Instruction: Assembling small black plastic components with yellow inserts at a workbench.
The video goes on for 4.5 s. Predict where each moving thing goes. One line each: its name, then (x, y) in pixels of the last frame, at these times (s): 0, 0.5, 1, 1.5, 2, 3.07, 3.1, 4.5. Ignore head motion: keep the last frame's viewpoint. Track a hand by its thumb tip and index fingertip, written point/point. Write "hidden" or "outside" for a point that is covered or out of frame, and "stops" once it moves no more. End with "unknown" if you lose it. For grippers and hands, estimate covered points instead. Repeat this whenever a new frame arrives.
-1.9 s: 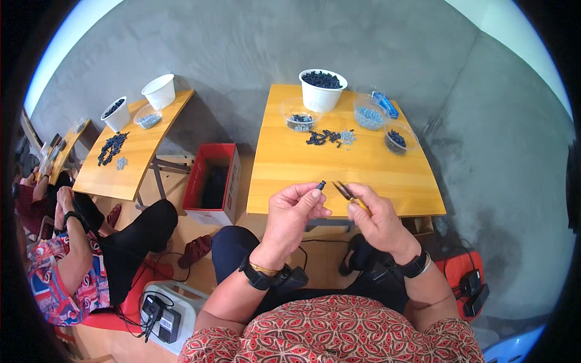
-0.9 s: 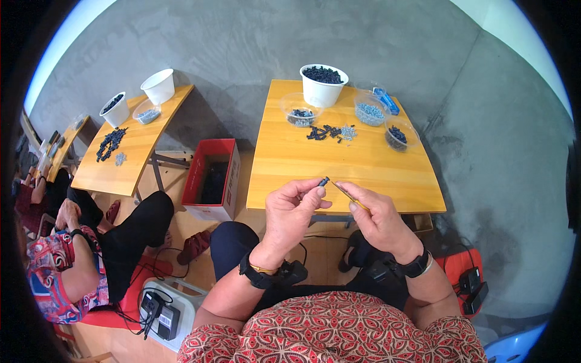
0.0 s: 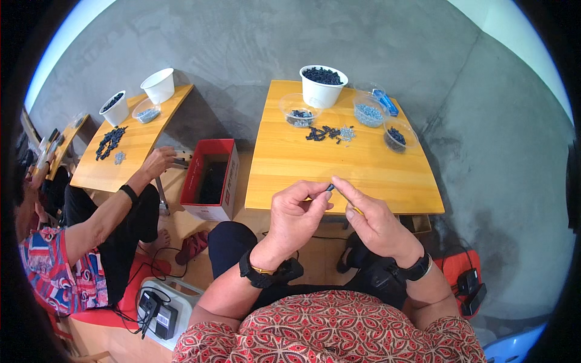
black plastic connector housing: (330, 188) (328, 191) (335, 194) (337, 191) (343, 196) (331, 189) stops
left hand: (326, 193)/(329, 184) (325, 196)/(329, 189) (330, 196)/(333, 189) (333, 196)/(335, 189) (339, 203)/(338, 203) (327, 196)/(328, 192) (327, 196)/(328, 191) (327, 190)/(336, 204)

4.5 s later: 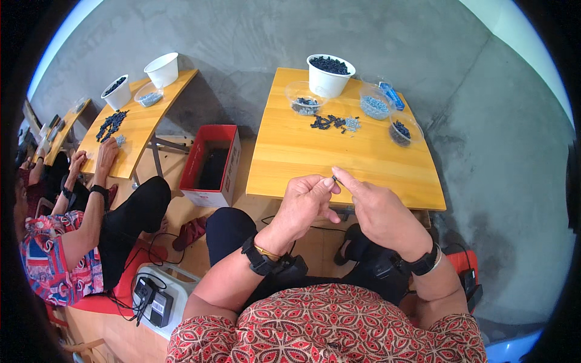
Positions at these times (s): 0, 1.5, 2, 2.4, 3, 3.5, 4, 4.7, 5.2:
black plastic connector housing: (334, 179) (324, 179) (320, 180) (316, 180) hidden hidden hidden hidden hidden
left hand: (331, 178)/(340, 193) (324, 181)/(323, 179) (321, 196)/(322, 196) (319, 184)/(315, 188) (345, 168)/(349, 172) (322, 171)/(328, 171) (321, 172)/(326, 171) (310, 164)/(313, 157) (312, 162)/(313, 155)
right hand: (361, 202)/(343, 175) (334, 187)/(334, 183) (327, 182)/(326, 173) (333, 187)/(335, 179) (426, 136)/(426, 134) (355, 135)/(354, 134) (329, 127)/(325, 121) (334, 127)/(334, 125) (333, 133)/(333, 131)

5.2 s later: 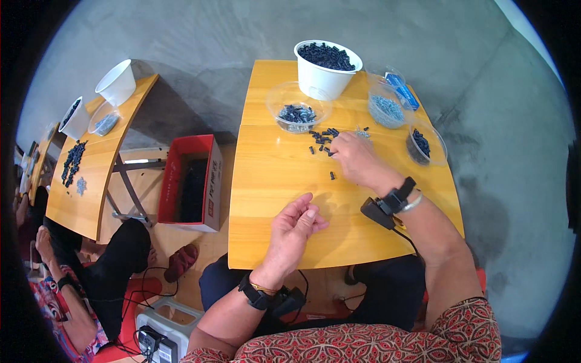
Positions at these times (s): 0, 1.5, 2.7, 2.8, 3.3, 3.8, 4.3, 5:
black plastic connector housing: hidden (317, 214) (328, 215) (328, 215) (330, 215) (332, 218) (333, 217) (323, 215)
tiny gray-blue insert: hidden hidden (350, 206) (351, 205) (352, 205) (344, 213) (337, 216) (336, 215)
left hand: (312, 210)/(312, 195) (314, 217)/(322, 210) (322, 218)/(331, 209) (323, 218)/(332, 210) (324, 219)/(332, 211) stops
right hand: (336, 157)/(336, 155) (359, 184)/(359, 179) (353, 207)/(343, 201) (356, 205)/(346, 200) (353, 205)/(349, 203) (347, 212)/(345, 208) (340, 213)/(340, 211) (340, 213)/(340, 212)

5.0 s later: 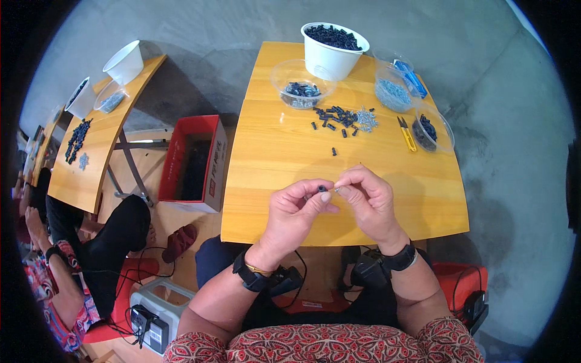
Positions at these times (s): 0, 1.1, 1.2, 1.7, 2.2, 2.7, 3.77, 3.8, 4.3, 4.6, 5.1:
black plastic connector housing: (322, 189) (325, 195) (326, 194) (320, 190) (314, 187) (315, 188) (322, 200) (322, 200) (323, 198) (322, 199) (324, 205)
small black plastic plug: (334, 152) (334, 152) (334, 152) (334, 152) (335, 166) (337, 182) (326, 200) (327, 199) (327, 197) (327, 199) hidden
left hand: (326, 196)/(331, 187) (326, 201)/(328, 195) (328, 200)/(331, 195) (325, 199)/(330, 199) (315, 193)/(318, 186) (310, 192)/(318, 185) (315, 198)/(323, 194) (315, 198)/(324, 194) (316, 196)/(324, 193) (316, 199)/(323, 196) (318, 204)/(325, 201)
right hand: (341, 188)/(341, 186) (338, 193)/(332, 188) (345, 190)/(336, 179) (337, 209)/(322, 188) (339, 155)/(341, 150) (341, 180)/(338, 179) (333, 200)/(335, 199) (333, 200)/(335, 199) (334, 200)/(335, 198) (333, 202)/(334, 201) (331, 207)/(335, 206)

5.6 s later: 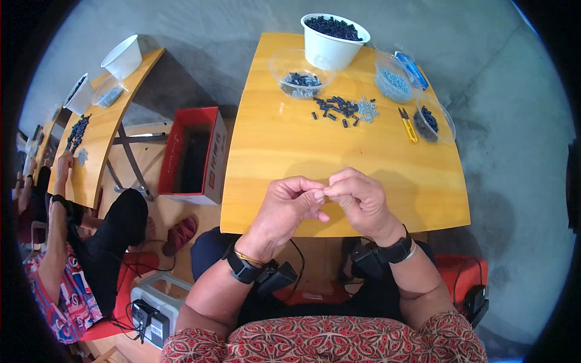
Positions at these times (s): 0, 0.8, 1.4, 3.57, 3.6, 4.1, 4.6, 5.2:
black plastic connector housing: (324, 191) (323, 185) (329, 202) (323, 176) (322, 175) (327, 180) (335, 180) (325, 179)
left hand: (321, 192)/(326, 189) (326, 190)/(329, 186) (328, 206)/(326, 203) (314, 177)/(320, 180) (312, 175)/(318, 180) (318, 180)/(324, 181) (329, 184)/(334, 181) (318, 182)/(325, 182)
right hand: (333, 193)/(330, 193) (335, 198)/(338, 194) (339, 166)/(330, 160) (344, 177)/(343, 169) (345, 176)/(344, 168) (339, 180)/(339, 175) (340, 180)/(339, 177) (402, 140)/(403, 132)

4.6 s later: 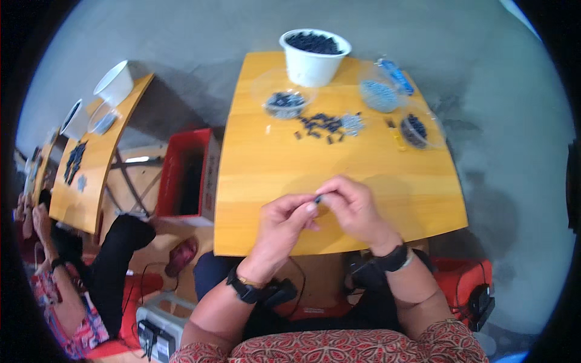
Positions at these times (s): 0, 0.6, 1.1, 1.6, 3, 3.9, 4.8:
yellow thread snips: (396, 134) (387, 137) (385, 153) (346, 188) (321, 205) (315, 206) (324, 214)
black plastic connector housing: (318, 200) (307, 199) (295, 189) (295, 188) (296, 189) (301, 192) (303, 197)
left hand: (312, 204)/(317, 200) (300, 203)/(308, 202) (287, 193)/(298, 190) (288, 193)/(296, 185) (286, 192)/(301, 193) (296, 197)/(300, 193) (297, 202)/(299, 195)
right hand: (322, 199)/(321, 196) (387, 149)/(388, 141) (388, 168)/(388, 148) (352, 191)/(340, 183) (325, 215)/(314, 190) (327, 221)/(314, 194) (330, 221)/(316, 190)

